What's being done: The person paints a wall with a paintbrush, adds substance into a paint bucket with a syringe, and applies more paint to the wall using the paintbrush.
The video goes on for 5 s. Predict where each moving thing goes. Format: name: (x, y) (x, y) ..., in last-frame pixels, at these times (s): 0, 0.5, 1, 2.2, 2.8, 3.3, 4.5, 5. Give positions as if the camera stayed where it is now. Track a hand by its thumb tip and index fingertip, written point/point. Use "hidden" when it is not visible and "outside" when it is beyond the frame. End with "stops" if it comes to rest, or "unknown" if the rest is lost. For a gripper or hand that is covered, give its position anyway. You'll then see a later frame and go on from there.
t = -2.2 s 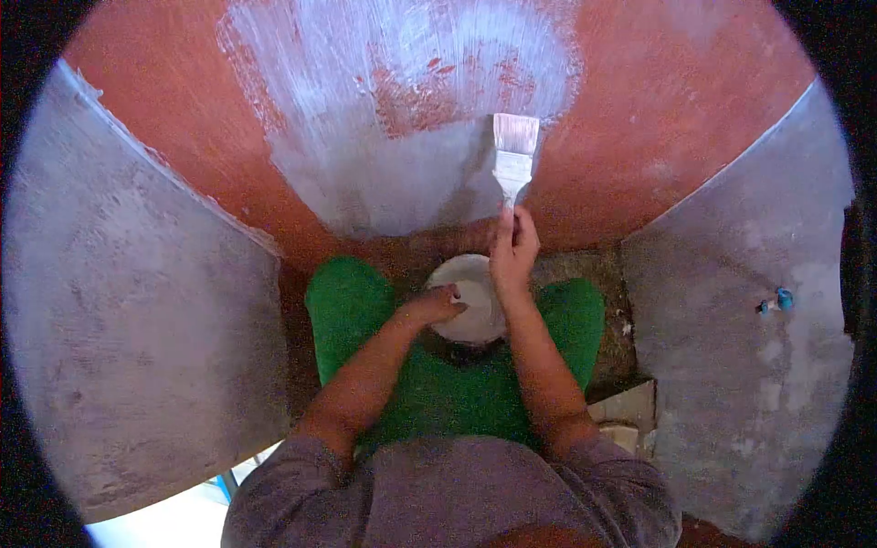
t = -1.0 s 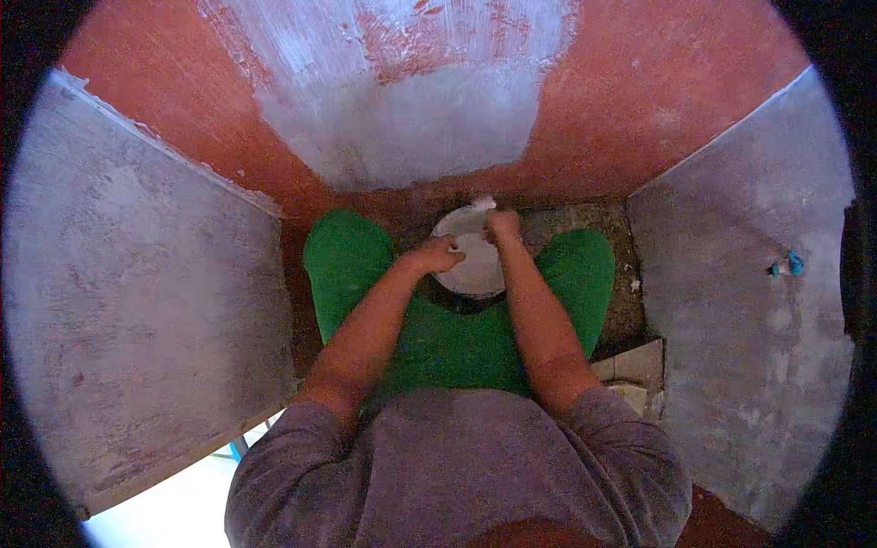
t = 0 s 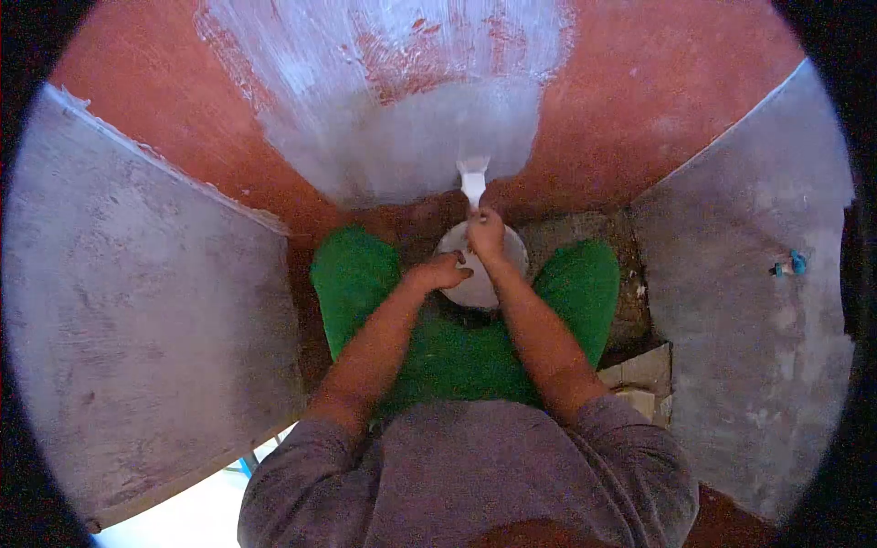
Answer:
white paintbrush with blue patterned handle: (474, 188) (507, 197) (548, 120) (483, 255) (501, 263) (504, 265) (507, 239) (508, 239)
white paint bucket with wire handle: (482, 266) (482, 266) (482, 266) (482, 266) (482, 266) (476, 258) (489, 260) (494, 251)
left hand: (470, 274)/(459, 260) (467, 280)/(461, 268) (475, 285)/(470, 267) (449, 248)/(427, 247) (451, 256)/(435, 263) (505, 231)/(493, 241) (512, 205)/(521, 202) (517, 200)/(526, 202)
right hand: (475, 206)/(472, 214) (508, 208)/(507, 219) (545, 163)/(537, 170) (488, 253)/(493, 248) (504, 267)/(508, 270) (507, 257)/(511, 257) (508, 237)/(512, 232) (509, 237)/(518, 236)

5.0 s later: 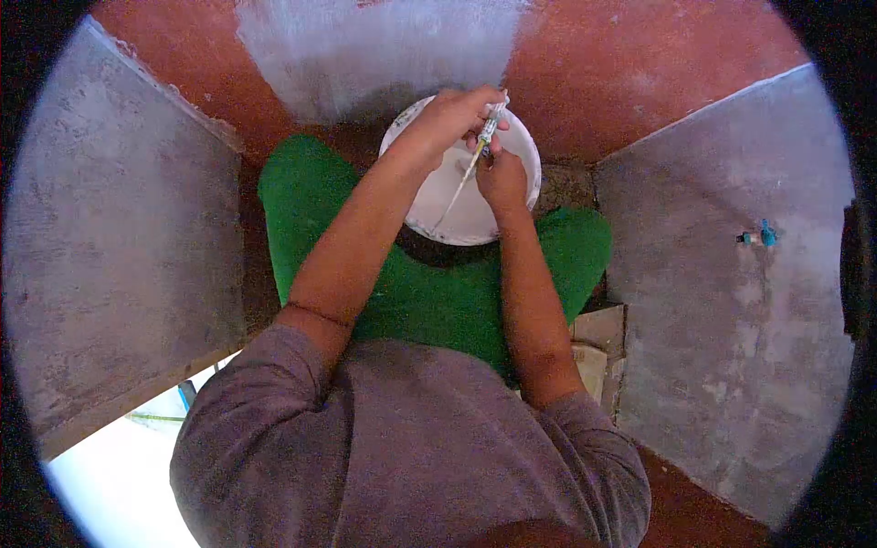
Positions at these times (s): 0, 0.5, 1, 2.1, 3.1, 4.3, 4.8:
white paintbrush with blue patterned handle: (477, 159) (472, 162) (488, 152) (469, 158) (453, 174) (477, 158) (479, 160)
left hand: (494, 98)/(503, 108) (495, 104)/(503, 108) (498, 96)/(506, 105) (495, 96)/(502, 107) (493, 104)/(501, 106) (484, 103)/(494, 108) (483, 110)/(483, 130)
right hand: (477, 156)/(488, 158) (477, 151)/(484, 155) (497, 145)/(502, 144) (481, 153)/(486, 152) (456, 165)/(463, 164) (488, 152)/(494, 148) (483, 157)/(493, 155)

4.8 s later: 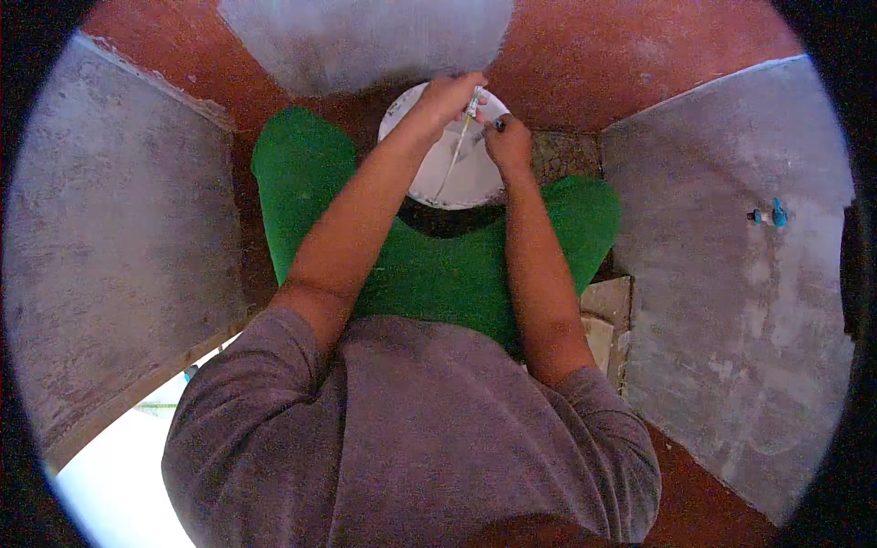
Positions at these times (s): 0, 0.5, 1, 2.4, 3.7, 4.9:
white paintbrush with blue patterned handle: (482, 130) (472, 156) (468, 161) (489, 41) outside (497, 4)
white paint bucket with wire handle: (447, 147) (440, 165) (436, 167) stops
left hand: (485, 78)/(485, 98) (458, 122)/(458, 140) (448, 127)/(448, 144) (329, 74)/(337, 76) (381, 82)/(395, 92) (394, 82)/(404, 91)
right hand: (487, 126)/(497, 125) (477, 146)/(487, 142) (476, 152)/(483, 148) (553, 89)/(532, 81) (501, 31)/(519, 29) (492, 40)/(506, 44)

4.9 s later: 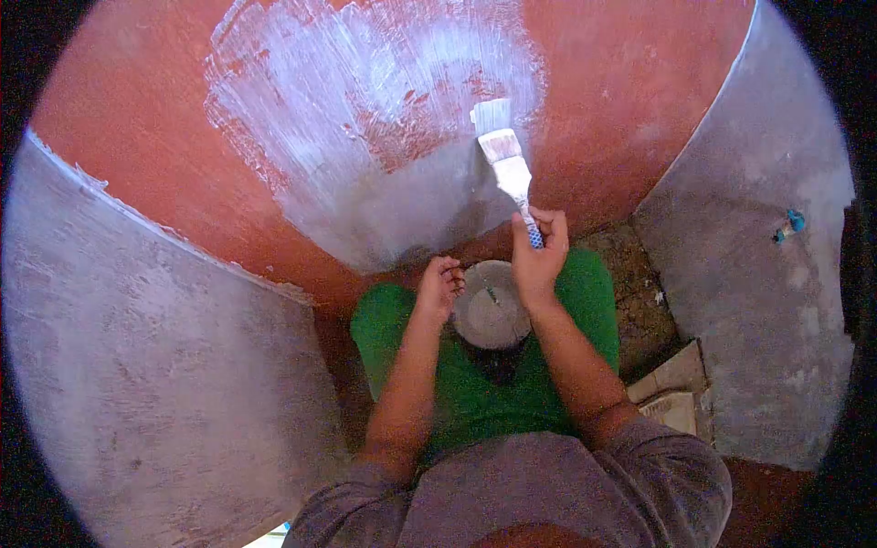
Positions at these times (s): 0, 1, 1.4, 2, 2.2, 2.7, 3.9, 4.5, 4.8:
white paintbrush with blue patterned handle: (513, 177) (483, 179) (463, 184) (419, 188) (420, 188) (411, 171) (412, 175) stops
left hand: (444, 257)/(454, 263) (450, 260)/(456, 262) (446, 258)/(455, 262) (430, 264)/(441, 267) (431, 264)/(442, 268) (433, 265)/(444, 265) (422, 265)/(434, 270) stops
right hand: (518, 216)/(530, 214) (493, 222)/(505, 224) (471, 228)/(486, 229) (426, 232)/(443, 232) (428, 232)/(444, 231) (420, 221)/(435, 217) (417, 220)/(435, 219) (420, 220)/(437, 219) (425, 220)/(440, 219)

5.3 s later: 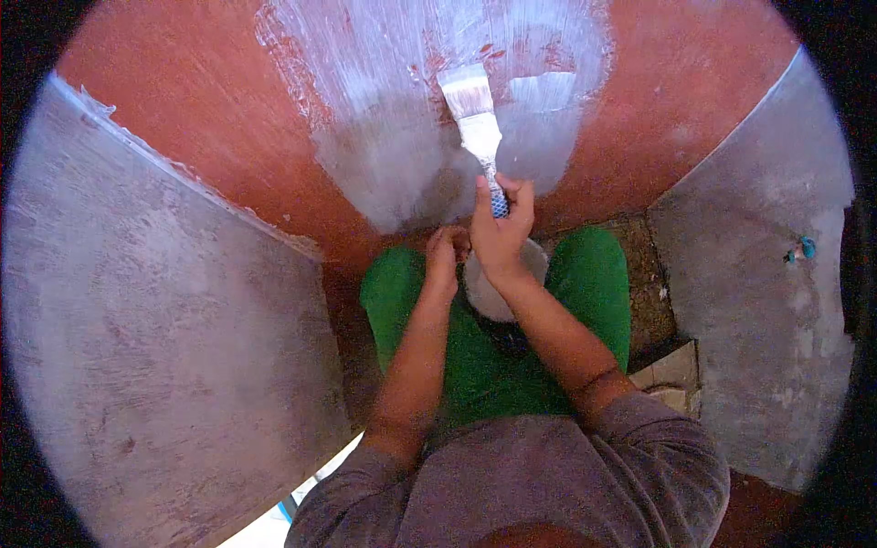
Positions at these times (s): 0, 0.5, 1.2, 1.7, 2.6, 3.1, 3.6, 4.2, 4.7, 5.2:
white paintbrush with blue patterned handle: (480, 136) (479, 141) (483, 148) (488, 139) (469, 147) (527, 168) (556, 91) (556, 153) (553, 169) (598, 57)
left hand: (454, 226)/(462, 232) (453, 225)/(467, 229) (447, 219)/(455, 221) (439, 234)/(444, 238) (443, 227)/(456, 231) (456, 225)/(464, 229) (458, 234)/(463, 237) (464, 235)/(470, 239) (465, 226)/(472, 232) (480, 224)/(484, 234)
right hand: (482, 183)/(498, 184) (480, 184)/(495, 185) (485, 187)/(500, 188) (488, 182)/(502, 187) (476, 186)/(488, 189) (514, 213)/(526, 217) (559, 139)/(569, 148) (563, 191)/(574, 197) (566, 204)/(576, 199) (617, 111)/(618, 103)

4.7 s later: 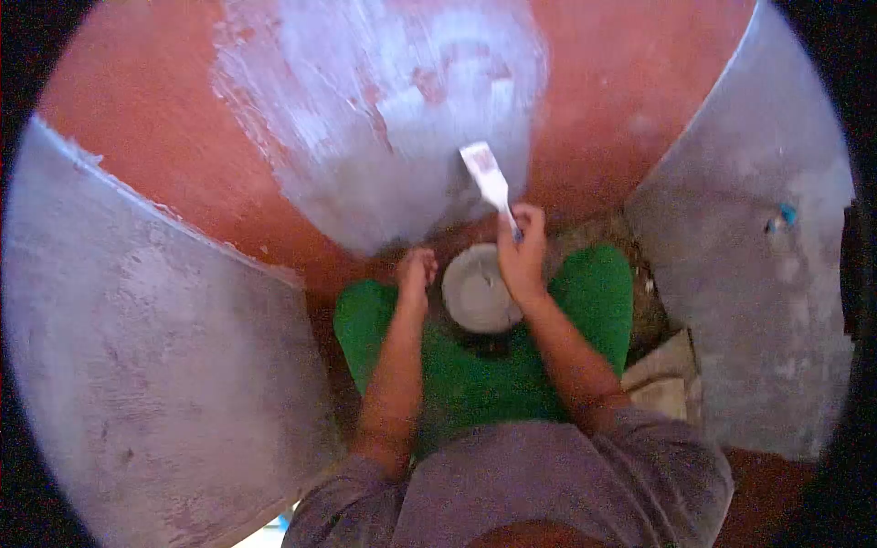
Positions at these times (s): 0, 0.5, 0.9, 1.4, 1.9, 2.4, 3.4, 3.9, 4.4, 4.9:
white paintbrush with blue patterned handle: (493, 188) (518, 89) (510, 168) (512, 142) (510, 60) (476, 189) (492, 51) (449, 216) (394, 75) (406, 188)
left hand: (424, 248)/(432, 252) (437, 245)/(442, 253) (432, 250)/(435, 258) (433, 247)/(436, 254) (430, 249)/(432, 257) (431, 249)/(435, 256) (432, 257)/(435, 262) (385, 255)/(388, 261) (380, 254)/(385, 264) (377, 253)/(382, 261)
right hand: (508, 216)/(517, 210) (537, 133)/(539, 125) (519, 194)/(522, 186) (523, 173)/(530, 165) (528, 108)/(528, 101) (481, 216)/(486, 204) (508, 102)/(511, 83) (454, 238)/(454, 219) (418, 122)/(418, 109) (418, 232)/(420, 215)

